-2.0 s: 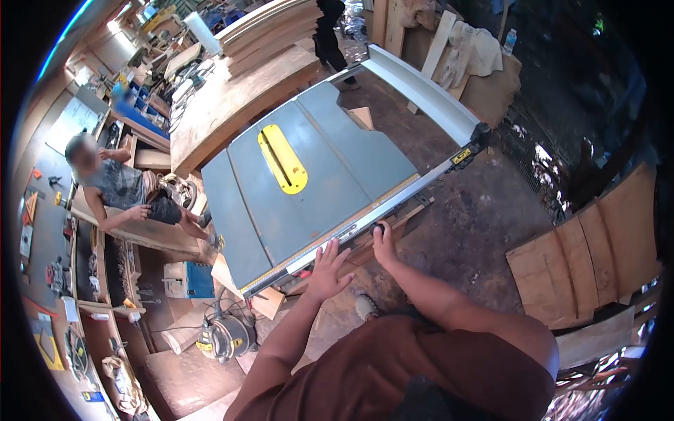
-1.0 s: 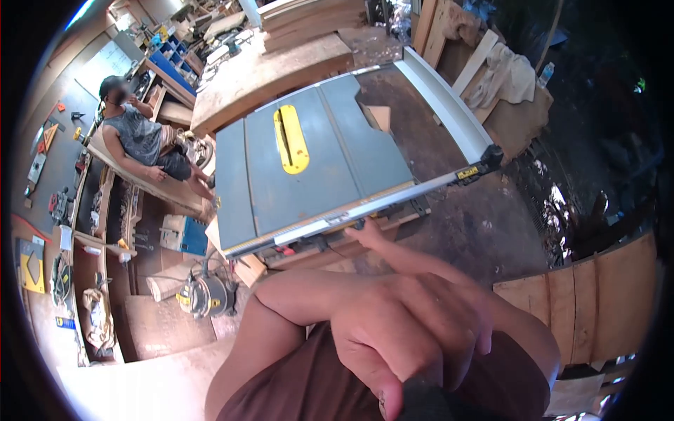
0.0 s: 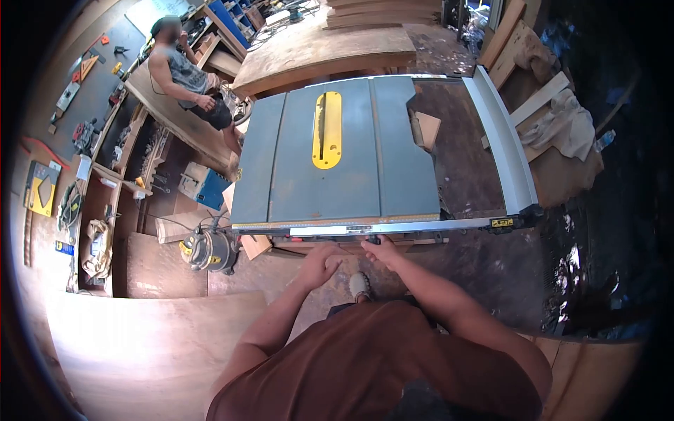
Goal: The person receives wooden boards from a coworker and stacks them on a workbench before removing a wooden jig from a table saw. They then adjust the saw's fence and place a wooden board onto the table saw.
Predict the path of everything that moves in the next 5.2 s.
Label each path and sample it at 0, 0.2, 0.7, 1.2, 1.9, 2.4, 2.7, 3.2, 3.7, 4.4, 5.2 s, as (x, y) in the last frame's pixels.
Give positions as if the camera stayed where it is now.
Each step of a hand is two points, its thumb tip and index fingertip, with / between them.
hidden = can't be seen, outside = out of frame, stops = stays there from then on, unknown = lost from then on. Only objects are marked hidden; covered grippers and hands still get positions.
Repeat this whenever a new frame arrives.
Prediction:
left hand: (340, 260)/(338, 253) (325, 247)/(322, 249) (330, 241)/(327, 241) (337, 243)/(330, 243) (324, 241)/(318, 240) (332, 243)/(330, 240) (331, 241)/(328, 236) (333, 245)/(328, 242) (341, 242)/(337, 239) (336, 244)/(335, 248) (322, 243)/(320, 248)
right hand: (363, 244)/(367, 240) (362, 242)/(365, 239) (388, 210)/(392, 191) (399, 208)/(404, 185) stops

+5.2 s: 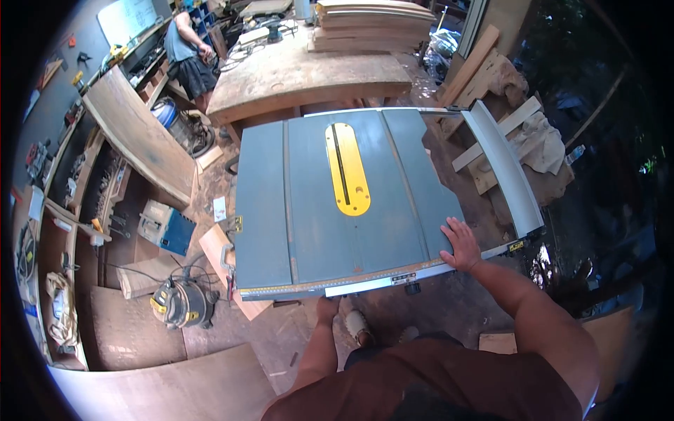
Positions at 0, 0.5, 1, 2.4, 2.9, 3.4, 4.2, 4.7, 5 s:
light wooden board: hidden hidden hidden (387, 1) (409, 3) (505, 62) (532, 217) (462, 259) (452, 282)
left hand: (339, 293)/(333, 298) (455, 277)/(467, 281) (534, 199)/(517, 189) (514, 166)/(507, 169) (496, 133)/(486, 134) (487, 60)/(481, 61) (508, 237)/(494, 231) (448, 276)/(429, 271) (467, 321)/(443, 313)
right hand: (443, 252)/(446, 227) (475, 271)/(476, 239) (577, 232)/(578, 220) (423, 7)/(422, 12) (444, 18)/(445, 21) (540, 86)/(532, 88) (567, 210)/(558, 211) (522, 269)/(515, 271) (516, 288)/(503, 285)

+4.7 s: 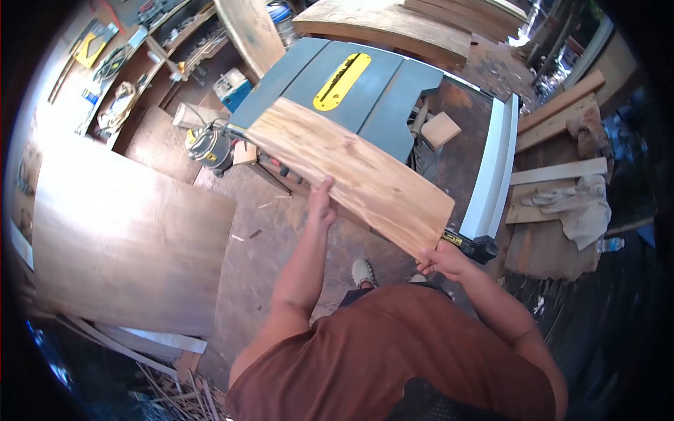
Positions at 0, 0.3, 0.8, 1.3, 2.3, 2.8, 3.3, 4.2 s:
light wooden board: (353, 172) (248, 104) (317, 149) (375, 162) (366, 135) (382, 142) (366, 149) (364, 159)
left hand: (330, 174)/(326, 167) (248, 146)/(247, 134) (289, 160)/(305, 151) (325, 174)/(336, 154) (300, 135)/(299, 115) (300, 137)/(302, 117) (288, 144)/(290, 128) (261, 105)/(261, 98)
right hand: (422, 248)/(418, 249) (386, 246)/(385, 239) (418, 194)/(406, 184) (458, 232)/(463, 234) (417, 193)/(431, 167) (418, 190)/(436, 170) (401, 201)/(421, 179) (402, 215)/(406, 179)

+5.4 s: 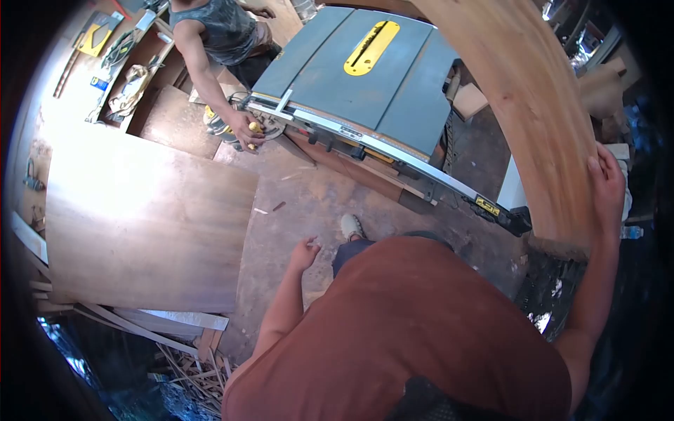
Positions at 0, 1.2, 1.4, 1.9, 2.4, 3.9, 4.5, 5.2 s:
light wooden board: (532, 105) (424, 96) (429, 114) (453, 144) (455, 148) (443, 140) stops
left hand: (319, 245)/(314, 237) (282, 222)/(281, 219) (285, 214)/(284, 212) (360, 169)/(359, 150) (393, 163)/(390, 133) (316, 214)/(314, 208) (313, 223)/(311, 218) (317, 220)/(311, 231)
right hand: (592, 158)/(591, 143) (488, 156)/(491, 144) (485, 178)/(491, 168) (499, 207)/(502, 196) (507, 204)/(508, 194) (497, 199)/(499, 187) (496, 199)/(499, 187) (490, 202)/(498, 191)

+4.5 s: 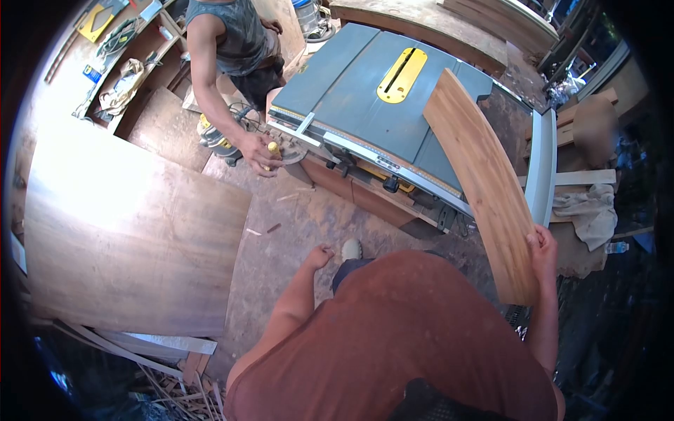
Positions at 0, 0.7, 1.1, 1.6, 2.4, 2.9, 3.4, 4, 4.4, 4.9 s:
light wooden board: (484, 181) (496, 184) (467, 174) (380, 141) (325, 102) (328, 78) (329, 67) (326, 63) (323, 64) (319, 64)
left hand: (334, 253)/(329, 247) (337, 251)/(330, 261) (361, 201)/(362, 208) (369, 141)/(380, 146) (313, 102)/(307, 99) (321, 114)/(313, 97) (318, 93)/(308, 79) (303, 89)/(280, 81) (295, 86)/(279, 84) (290, 85)/(277, 84)
right hand: (530, 236)/(531, 226) (530, 240)/(534, 230) (498, 225)/(504, 213) (419, 192)/(420, 177) (338, 191)/(322, 163) (338, 162)/(339, 137) (457, 178)/(475, 170) stops

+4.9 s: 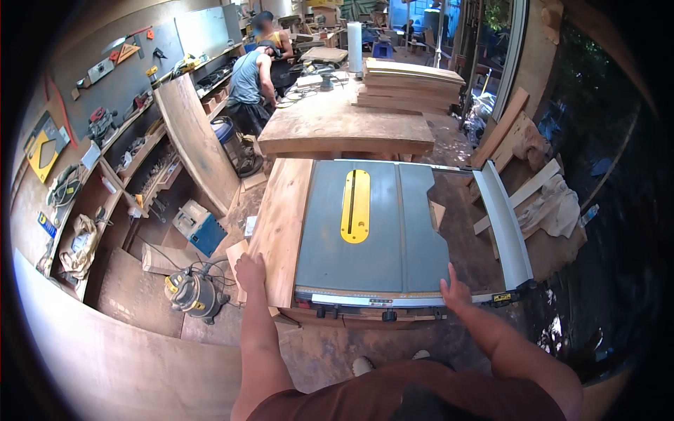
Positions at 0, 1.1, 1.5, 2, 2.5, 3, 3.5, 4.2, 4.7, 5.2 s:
light wooden board: (279, 226) (318, 326) (328, 328) (459, 285) (461, 316) (334, 318) (296, 280) stops
left hand: (259, 256)/(246, 257) (339, 363)/(336, 356) (352, 374)/(344, 357) (479, 339)/(461, 326) (484, 355)/(471, 343) (354, 360)/(345, 346) (314, 314)/(307, 313) (418, 320)/(410, 304) (583, 261)/(587, 264) (571, 273)/(562, 265)
right hand: (443, 284)/(453, 264) (445, 289)/(454, 267) (465, 311)/(466, 289) (548, 315)/(539, 310) (558, 302)/(547, 298) (513, 319)/(500, 314) (482, 324)/(472, 318) (508, 319)/(502, 311) (583, 297)/(586, 278) (573, 287)/(569, 281)

